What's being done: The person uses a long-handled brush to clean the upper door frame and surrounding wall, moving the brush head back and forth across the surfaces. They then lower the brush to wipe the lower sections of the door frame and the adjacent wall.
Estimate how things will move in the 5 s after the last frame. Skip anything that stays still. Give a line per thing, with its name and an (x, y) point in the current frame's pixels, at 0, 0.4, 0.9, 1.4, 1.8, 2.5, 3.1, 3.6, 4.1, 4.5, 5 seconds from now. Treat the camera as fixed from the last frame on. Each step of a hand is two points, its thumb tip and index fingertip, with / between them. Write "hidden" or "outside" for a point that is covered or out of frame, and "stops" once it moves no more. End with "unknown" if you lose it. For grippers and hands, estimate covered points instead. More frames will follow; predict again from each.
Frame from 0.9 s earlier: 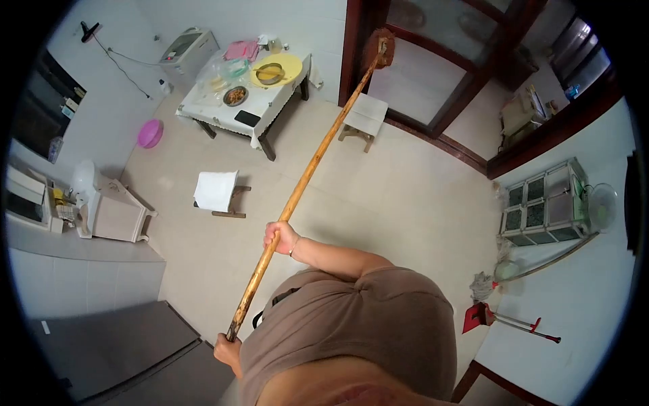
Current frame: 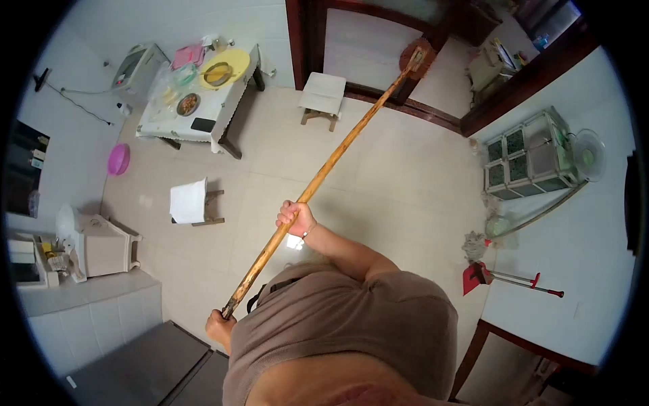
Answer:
long wooden-handled mop brush: (324, 171) (290, 174) (269, 171) (267, 165) (269, 170) (313, 114) (235, 97) (172, 87) (178, 85) (238, 47) (275, 33)
left hand: (224, 314)/(222, 317) (214, 328)/(217, 335) (193, 326)/(198, 337) (158, 329)/(159, 333) (117, 337)/(127, 358) (199, 141)/(203, 140) (110, 164)/(113, 144) unknown
right hand: (288, 207)/(289, 205) (260, 215)/(259, 213) (243, 198)/(244, 200) (239, 183)/(240, 186) (250, 179)/(246, 177) (336, 102)/(332, 98) (254, 87)/(251, 85) (166, 82)/(162, 79) (147, 81)/(147, 77) (247, 46)/(246, 45) (290, 33)/(289, 31)

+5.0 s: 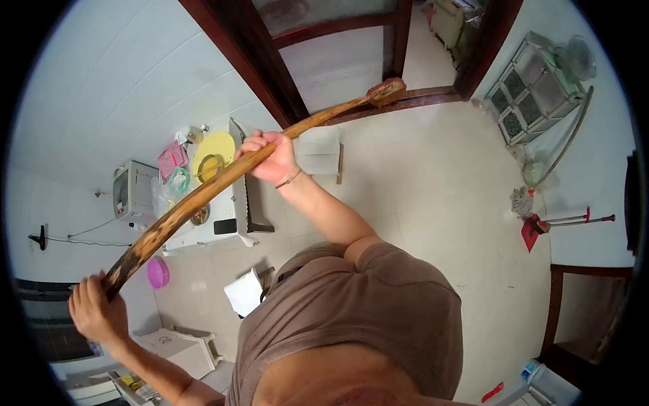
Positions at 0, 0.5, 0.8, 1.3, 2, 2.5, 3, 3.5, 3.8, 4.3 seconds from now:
long wooden-handled mop brush: (253, 158) (193, 266) (214, 266) (258, 194) (280, 192) (300, 165) (317, 71) outside outside (319, 32)
left hand: (98, 272)/(94, 277) outside outside (142, 346)/(146, 357) (168, 322)/(171, 328) (230, 338)/(229, 344) (257, 291)/(252, 293) (295, 221)/(291, 227) (300, 226)/(296, 229) (292, 284)/(289, 287)
right hand: (266, 133)/(263, 131) (162, 334)/(158, 330) (185, 328)/(186, 327) (223, 220)/(223, 220) (262, 194)/(268, 197) (248, 245)/(253, 246) (261, 196)/(266, 196) (282, 93)/(286, 89) (285, 100)/(288, 94) (274, 197)/(275, 193)

